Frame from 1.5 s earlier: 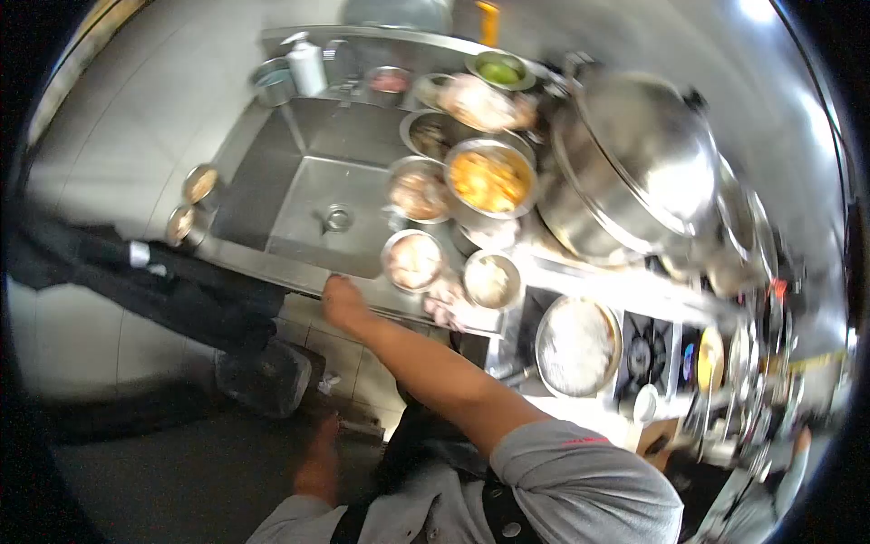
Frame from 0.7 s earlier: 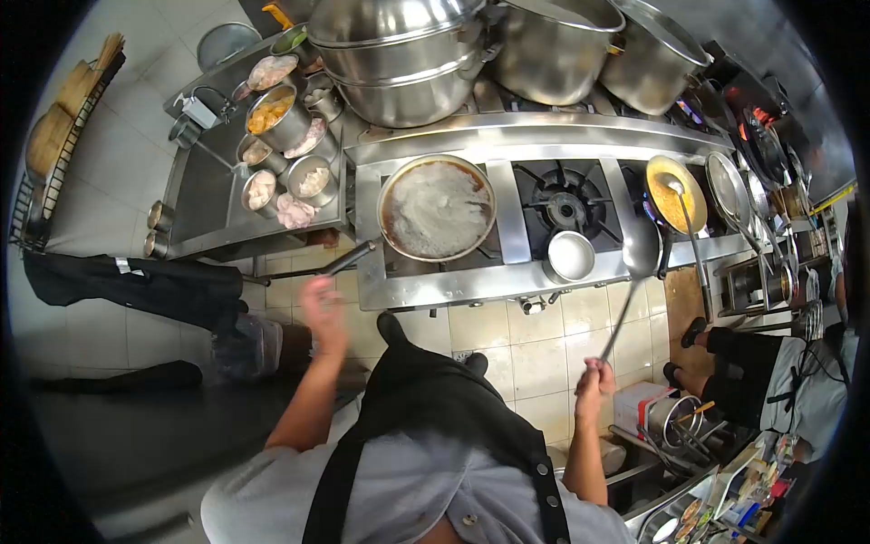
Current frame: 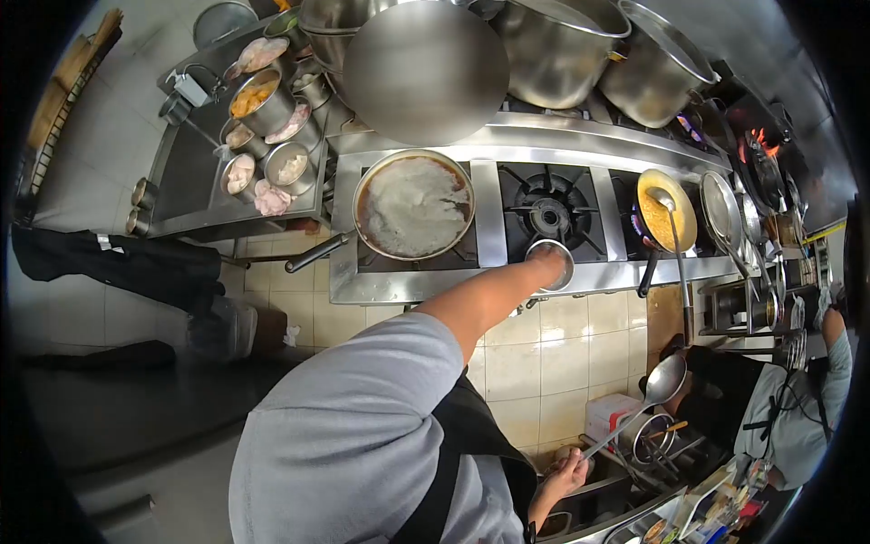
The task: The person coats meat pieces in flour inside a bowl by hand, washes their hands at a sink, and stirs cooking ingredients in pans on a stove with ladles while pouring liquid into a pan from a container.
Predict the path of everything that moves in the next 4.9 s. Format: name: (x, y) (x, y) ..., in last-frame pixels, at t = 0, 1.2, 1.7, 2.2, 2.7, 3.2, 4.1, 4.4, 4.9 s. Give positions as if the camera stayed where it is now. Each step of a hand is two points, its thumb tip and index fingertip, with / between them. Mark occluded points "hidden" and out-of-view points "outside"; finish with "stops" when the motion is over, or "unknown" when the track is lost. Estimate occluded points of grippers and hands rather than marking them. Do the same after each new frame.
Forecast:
long-handled steel spoon: (635, 412) (683, 283) (682, 260) (674, 259) (672, 259) (671, 261) (679, 277) (675, 274) (669, 268)
right hand: (579, 449)/(570, 459) (665, 341)/(663, 349) (667, 323)/(665, 332) (668, 322)/(661, 322) (664, 322)/(660, 324) (663, 320)/(658, 322) (667, 336)/(663, 339) (663, 333)/(660, 336) (663, 326)/(655, 329)

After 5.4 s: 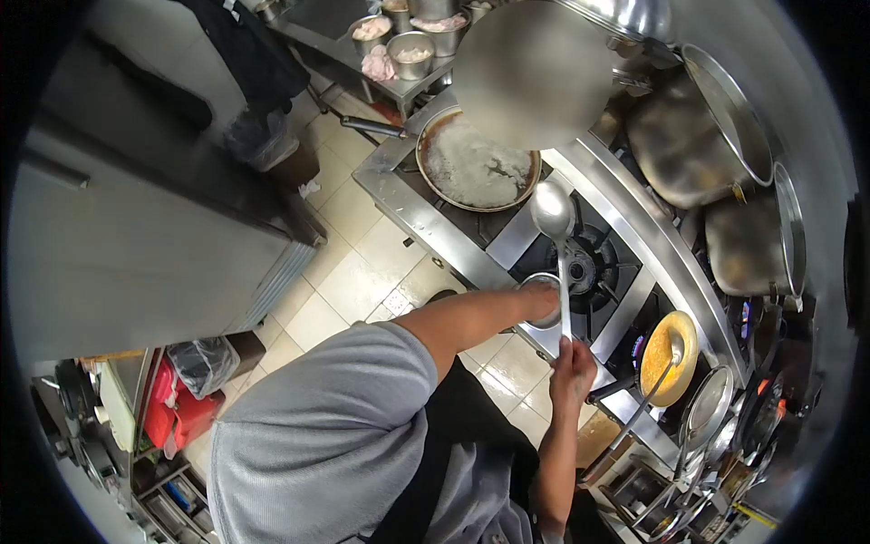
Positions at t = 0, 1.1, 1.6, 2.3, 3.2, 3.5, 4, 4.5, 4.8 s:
long-handled steel spoon: (560, 256) (518, 211) (514, 213) (505, 210) (507, 187) (498, 185) (475, 167) outside outside
left hand: (547, 311)/(550, 303) (562, 309)/(565, 297) (562, 309)/(568, 298) (566, 302)/(569, 295) (563, 301)/(564, 298) (562, 301)/(563, 299) (560, 303)/(560, 302) (552, 309)/(556, 306) (551, 306)/(552, 303)
right hand: (567, 341)/(563, 347) (543, 265)/(548, 271) (539, 267)/(544, 274) (532, 263)/(533, 274) (532, 237)/(531, 248) (524, 237)/(523, 249) (519, 220)/(519, 233) outside outside

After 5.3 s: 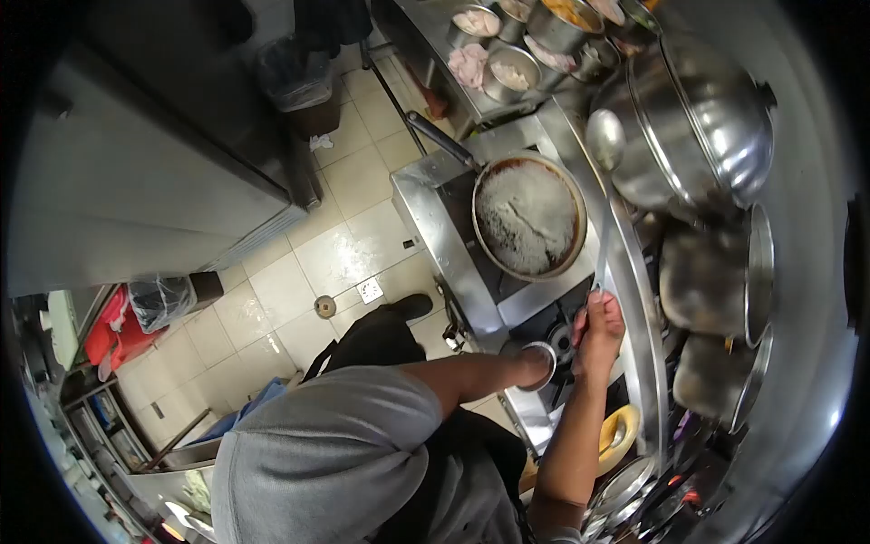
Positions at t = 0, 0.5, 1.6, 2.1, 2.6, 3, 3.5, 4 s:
long-handled steel spoon: (606, 193) (556, 301) (571, 276) (571, 276) (568, 277) (558, 272) (553, 266) (609, 124)
left hand: (547, 368)/(544, 366) (550, 370)/(542, 367) (527, 373)/(530, 369) (526, 373)/(531, 368) (526, 372)/(531, 366) (530, 371)/(533, 366) stops
right hand: (597, 291)/(589, 296) (561, 374)/(559, 373) (624, 315)/(627, 317) (621, 309)/(626, 312) (618, 309)/(622, 311) (610, 299)/(615, 304) (602, 303)/(603, 311) (678, 215)/(676, 219)

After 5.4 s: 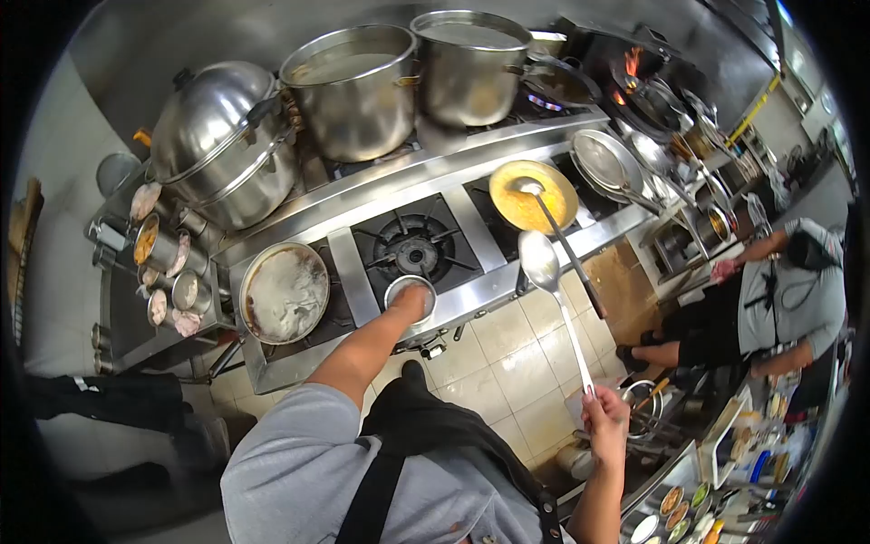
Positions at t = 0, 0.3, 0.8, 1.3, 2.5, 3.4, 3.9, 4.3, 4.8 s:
long-handled steel spoon: (561, 305) (592, 402) (584, 412) (571, 425) (568, 415) (554, 400) (550, 388) stops
left hand: (420, 299)/(426, 295) (419, 298)/(423, 294) (414, 307)/(421, 297) (410, 301)/(416, 292) (413, 313)/(421, 301) (407, 316)/(419, 304) (407, 314)/(415, 305) (410, 312)/(419, 305) (406, 318)/(420, 308)
right hand: (586, 396)/(583, 392) (589, 467)/(585, 468) (574, 471)/(569, 474) (558, 473)/(555, 472) (556, 466)/(551, 469) (550, 449)/(548, 455) (550, 440)/(547, 446) stops

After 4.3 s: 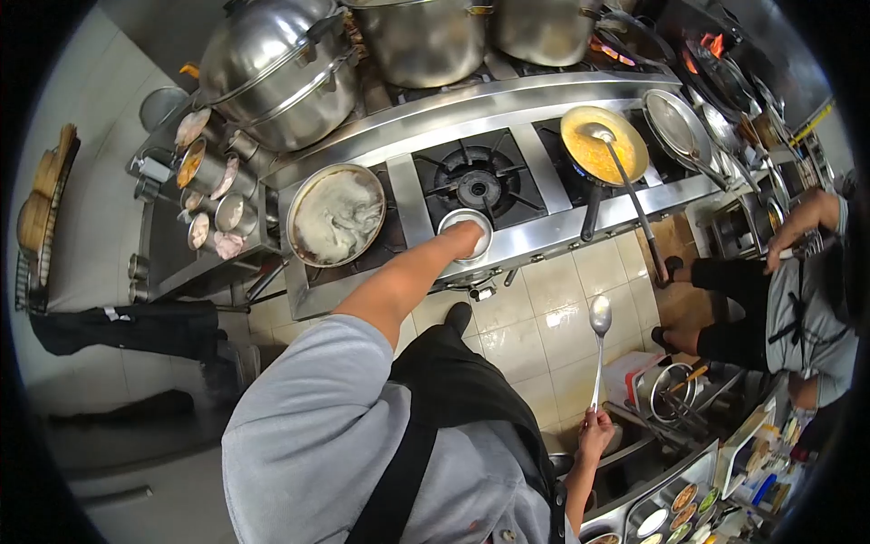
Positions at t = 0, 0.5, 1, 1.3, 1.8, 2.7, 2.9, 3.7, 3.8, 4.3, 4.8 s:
long-handled steel spoon: (600, 348) (600, 349) (598, 346) (594, 342) (597, 346) (598, 359) (587, 359) (585, 354) (581, 353) stops

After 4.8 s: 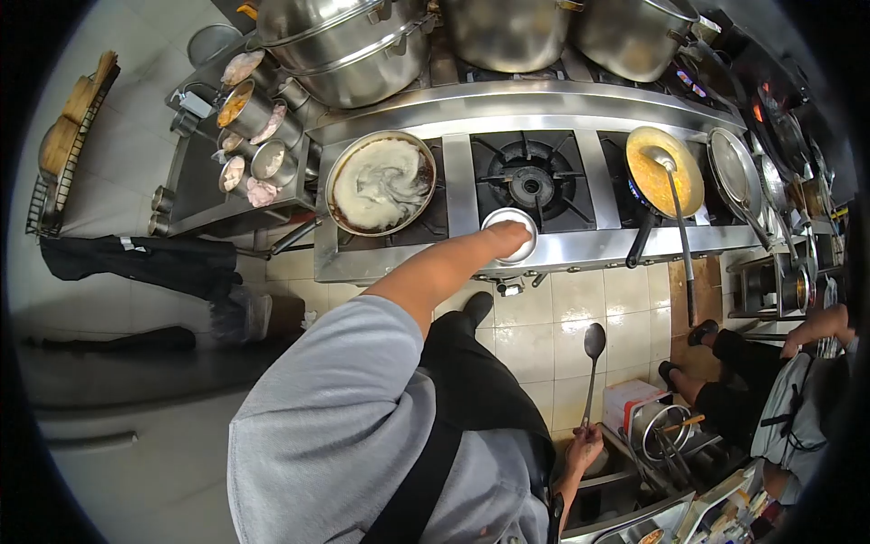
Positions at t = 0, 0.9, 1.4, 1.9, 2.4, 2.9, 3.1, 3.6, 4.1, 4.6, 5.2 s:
long-handled steel spoon: (593, 371) (596, 378) (592, 376) (593, 375) (591, 378) (589, 375) (590, 375) (594, 384) stops
left hand: (517, 242)/(522, 242) (508, 244)/(519, 245) (512, 242)/(514, 242) (515, 241)/(522, 240) (501, 245)/(522, 247) (514, 242)/(521, 242) (514, 241)/(516, 241) (517, 242)/(525, 236) (511, 232)/(514, 233) (515, 226)/(520, 228) (494, 240)/(487, 228)

